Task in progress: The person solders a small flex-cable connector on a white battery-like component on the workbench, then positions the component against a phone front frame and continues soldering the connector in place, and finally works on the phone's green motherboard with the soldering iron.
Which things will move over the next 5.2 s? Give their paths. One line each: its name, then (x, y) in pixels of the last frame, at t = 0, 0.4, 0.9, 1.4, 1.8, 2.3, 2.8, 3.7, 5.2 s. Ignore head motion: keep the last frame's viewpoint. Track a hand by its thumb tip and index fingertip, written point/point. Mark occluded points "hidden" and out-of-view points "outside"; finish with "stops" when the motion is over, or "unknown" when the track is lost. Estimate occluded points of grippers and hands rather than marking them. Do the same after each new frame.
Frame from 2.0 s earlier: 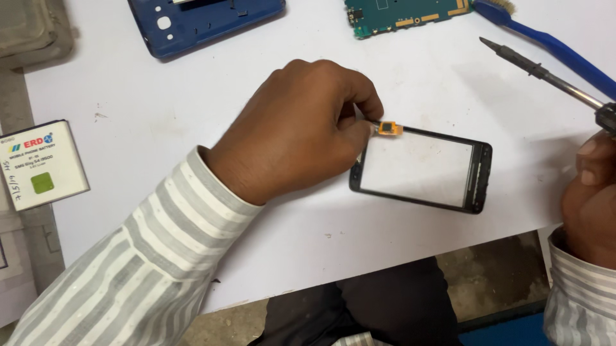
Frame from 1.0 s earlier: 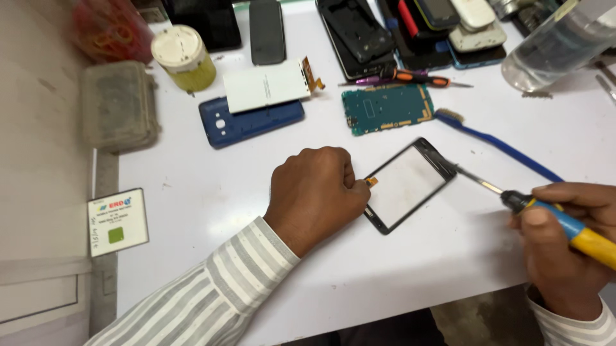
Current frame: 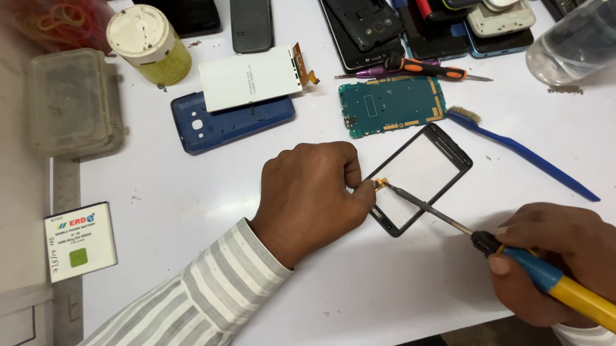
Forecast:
soldering iron with blue and yellow handle: (486, 243) (496, 244) (510, 242) (494, 246) (485, 244) stops
left hand: (365, 190)/(345, 193) (365, 189)/(355, 182) (355, 210)/(353, 211) (339, 232)/(337, 223) (337, 231)/(341, 218) (335, 232)/(340, 217) (334, 233)/(339, 218) (332, 237)/(339, 222) (331, 238)/(342, 219)
right hand: (494, 262)/(502, 247) (505, 251)/(528, 224) (521, 249)/(540, 228) (500, 252)/(521, 226) (493, 254)/(502, 236) (490, 251)/(500, 237) (491, 253)/(500, 235) (490, 257)/(503, 231) (490, 256)/(502, 230)

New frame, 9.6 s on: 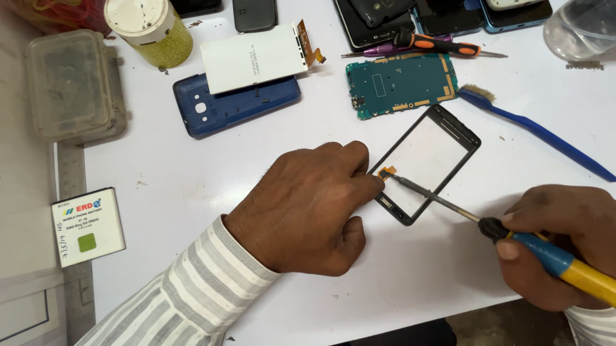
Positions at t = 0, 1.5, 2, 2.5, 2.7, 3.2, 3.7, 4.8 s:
black phone front frame with glass and orange flex cable: (423, 164) (422, 165) (422, 165) (423, 164) (424, 166) (434, 206) (435, 198) (433, 198)
soldering iron with blue and yellow handle: (493, 228) (488, 227) (493, 230) (532, 211) (558, 201) (553, 201) (550, 206) (520, 220)
left hand: (339, 225)/(354, 203) (338, 225)/(355, 203) (337, 225)/(355, 203) (396, 236)/(370, 188) (422, 243)/(380, 192) (368, 212)/(397, 180) (390, 208)/(401, 146) (391, 211)/(395, 154)
right hand: (501, 236)/(519, 212) (495, 237)/(512, 209) (499, 240)/(516, 214) (538, 231)/(554, 203) (548, 210)/(573, 212) (568, 221)/(575, 210) (565, 226)/(575, 212) (525, 223)/(546, 211)

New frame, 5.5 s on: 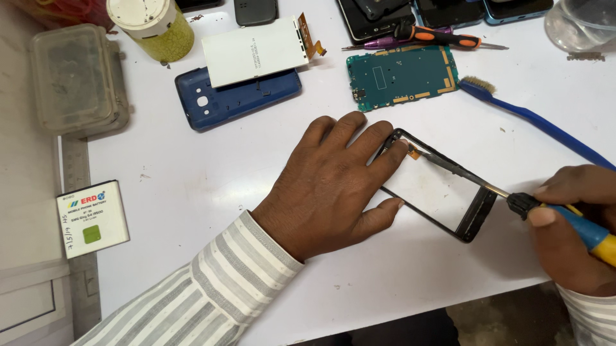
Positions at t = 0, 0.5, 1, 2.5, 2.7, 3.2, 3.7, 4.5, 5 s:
black phone front frame with glass and orange flex cable: (433, 185) (433, 186) (434, 186) (433, 185) (434, 188) (432, 159) (443, 153) stops
soldering iron with blue and yellow handle: (524, 204) (523, 209) (525, 211) (537, 206) (547, 203) (551, 201) (546, 200) (515, 214) (511, 212)
left hand: (393, 200)/(397, 141) (394, 201)/(395, 143) (393, 201)/(395, 143) (394, 201)/(394, 142) (398, 207)/(388, 158) (406, 216)/(382, 154) (402, 208)/(389, 179) (396, 203)/(392, 174) (395, 203)/(391, 174)
right hand: (530, 205)/(549, 192) (528, 211)/(549, 199) (533, 213)/(550, 197) (547, 209)/(561, 201) (557, 213)/(572, 206) (565, 214)/(577, 206) (555, 211)/(570, 206) (524, 217)/(545, 198) (523, 214)/(542, 196)

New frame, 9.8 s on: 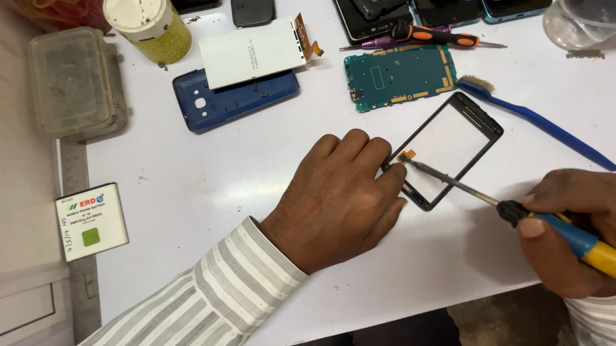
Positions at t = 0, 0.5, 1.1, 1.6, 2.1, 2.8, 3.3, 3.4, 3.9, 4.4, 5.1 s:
soldering iron with blue and yellow handle: (513, 212) (513, 214) (510, 213) (511, 210) (513, 208) (516, 210) (516, 209) (515, 208) (518, 208) (540, 203) (520, 209)
left hand: (394, 200)/(389, 174) (394, 199)/(389, 173) (395, 201)/(390, 173) (395, 201)/(390, 173) (393, 204)/(391, 174) (395, 208)/(391, 191) stops
right hand: (525, 214)/(544, 195) (524, 214)/(543, 194) (522, 213)/(544, 190) (524, 211)/(546, 190) (524, 212)/(544, 195) (528, 213)/(549, 196) (527, 210)/(546, 193) (526, 212)/(546, 196) (528, 209)/(545, 192) (550, 208)/(566, 208) (531, 212)/(548, 195)

